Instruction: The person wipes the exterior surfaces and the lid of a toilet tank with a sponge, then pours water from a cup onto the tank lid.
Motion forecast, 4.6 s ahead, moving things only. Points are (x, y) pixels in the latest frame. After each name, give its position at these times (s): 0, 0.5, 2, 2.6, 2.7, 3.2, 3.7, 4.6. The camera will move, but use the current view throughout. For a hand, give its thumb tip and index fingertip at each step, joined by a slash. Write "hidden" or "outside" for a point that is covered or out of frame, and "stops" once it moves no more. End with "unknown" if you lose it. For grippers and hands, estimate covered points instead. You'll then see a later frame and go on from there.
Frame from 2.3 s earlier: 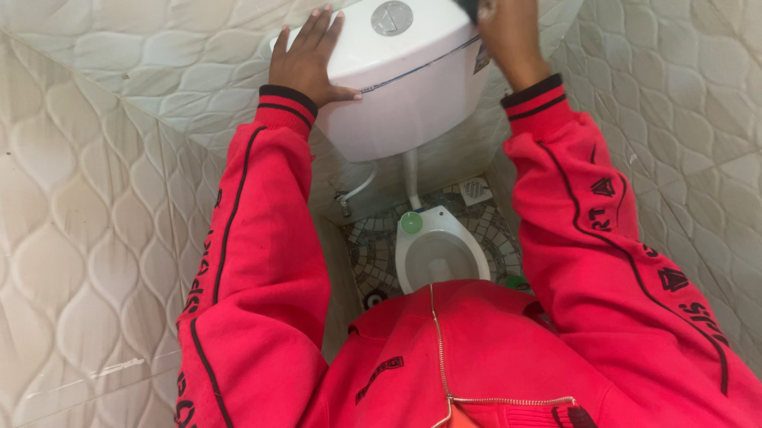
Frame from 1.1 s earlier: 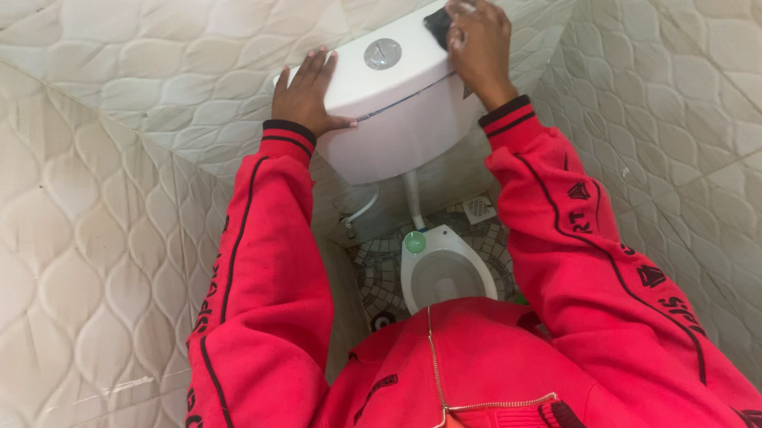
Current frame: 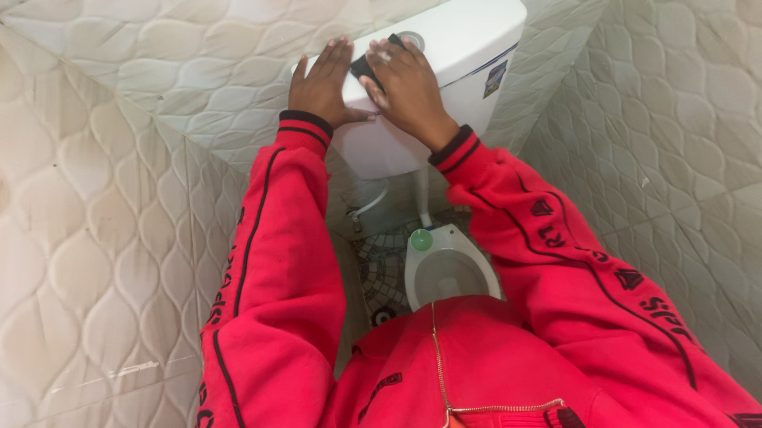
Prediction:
black scouring sponge: (371, 63) (416, 51) (433, 44) (488, 19) (490, 25) (488, 53) (427, 93) (354, 141)
left hand: (373, 124)/(347, 41) (370, 126)/(346, 45) (373, 123)/(347, 43) (374, 124)/(345, 42) (374, 122)/(345, 42) (374, 112)/(344, 36) (368, 110)/(348, 39) (365, 88)/(351, 41)
right hand: (367, 77)/(374, 49) (413, 58)/(417, 36) (429, 55)/(436, 24) (488, 29)/(485, 9) (491, 38)/(496, 9) (474, 72)/(492, 48) (421, 107)/(430, 87) (361, 157)/(344, 147)

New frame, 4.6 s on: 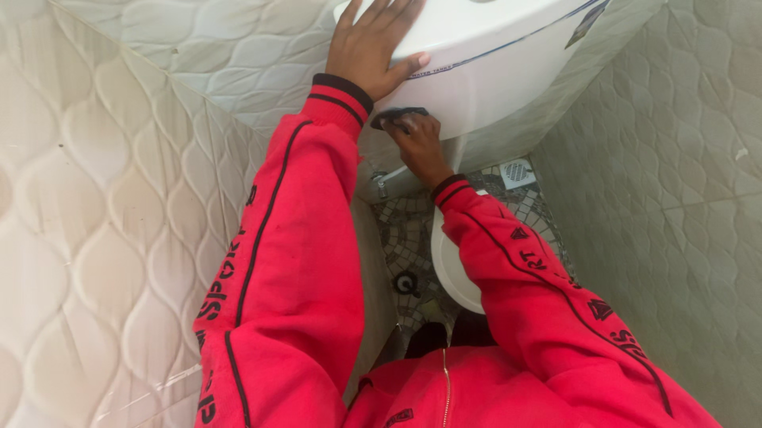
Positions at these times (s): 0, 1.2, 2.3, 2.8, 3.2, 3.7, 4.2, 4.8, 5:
black scouring sponge: (396, 117) (524, 102) (395, 140) (440, 137) (505, 105) (506, 91) (444, 99) (530, 78) (552, 63)
left hand: (427, 58)/outside (422, 81)/(417, 27) unknown
right hand: (401, 135)/(385, 122) (520, 110)/(538, 94) (396, 140)/(413, 143) (440, 137)/(456, 135) (507, 105)/(520, 102) (502, 94)/(523, 84) (438, 110)/(453, 94) (524, 82)/(542, 72) (553, 60)/(573, 52)

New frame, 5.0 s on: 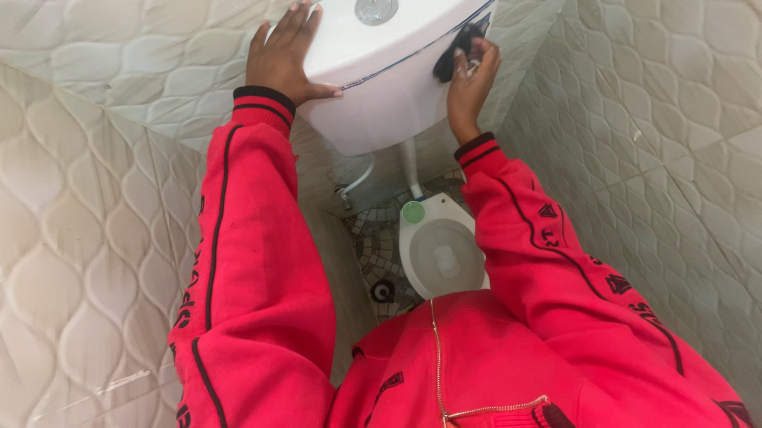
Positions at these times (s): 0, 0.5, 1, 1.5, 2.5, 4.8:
black scouring sponge: (457, 52) (479, 23) (428, 42) (369, 66) (367, 66) hidden
left hand: (339, 98)/(316, 7) (340, 101)/(316, 9) (341, 95)/(315, 5) (343, 92)/(312, 11) (318, 100)/(289, 39) (369, 95)/(324, 7)
right hand: (456, 50)/(472, 41) (487, 12)/(501, 2) (423, 53)/(431, 37) (372, 76)/(370, 61) (370, 75)/(370, 61) unknown

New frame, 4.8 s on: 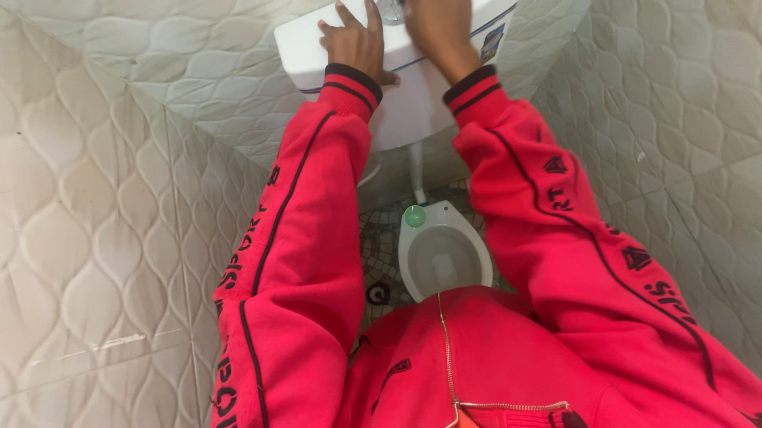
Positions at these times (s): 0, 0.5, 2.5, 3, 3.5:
left hand: (395, 84)/outside (393, 85)/outside (404, 81)/(365, 55) (405, 81)/(366, 50) (408, 77)/(369, 47)

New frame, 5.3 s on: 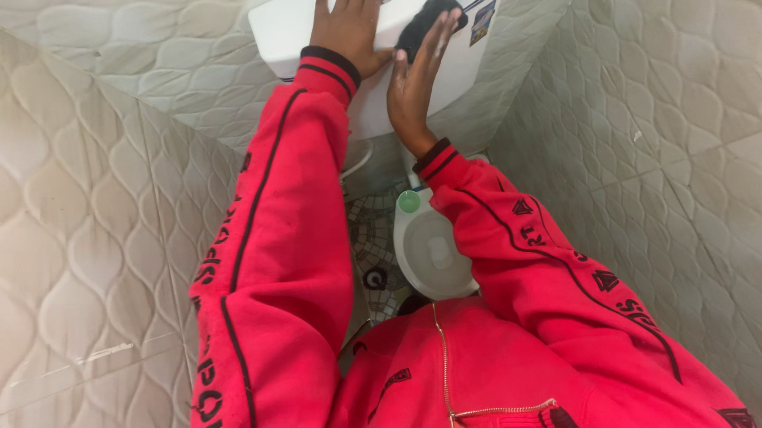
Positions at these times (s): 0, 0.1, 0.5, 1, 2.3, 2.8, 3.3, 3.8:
black scouring sponge: (426, 29) (425, 32) (463, 37) (437, 96) (417, 83) (387, 90) (429, 62) (356, 89)
right hand: (402, 49)/(448, 17) (406, 55)/(445, 21) (444, 60)/(479, 28) (426, 97)/(432, 84) (410, 88)/(429, 79) (388, 101)/(390, 85) (434, 48)/(442, 46) (357, 93)/(363, 86)

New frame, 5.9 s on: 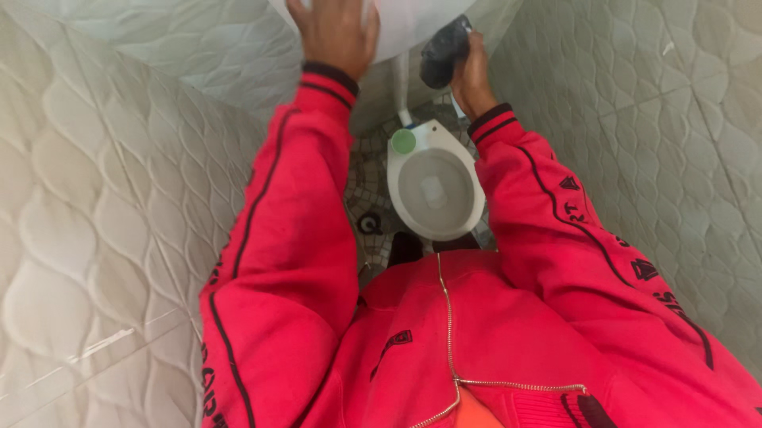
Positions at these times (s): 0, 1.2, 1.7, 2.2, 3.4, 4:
black scouring sponge: (444, 52) (413, 177) (408, 189) (410, 188) (432, 187) (445, 191)
light green plastic cup: (404, 141) (404, 141) (404, 141) (399, 133) (452, 102) (465, 137)
right hand: (472, 32)/(454, 32) (410, 184)/(411, 158) (410, 196)/(406, 171) (408, 189)/(408, 186) (428, 189)/(426, 182) (436, 191)/(433, 185)

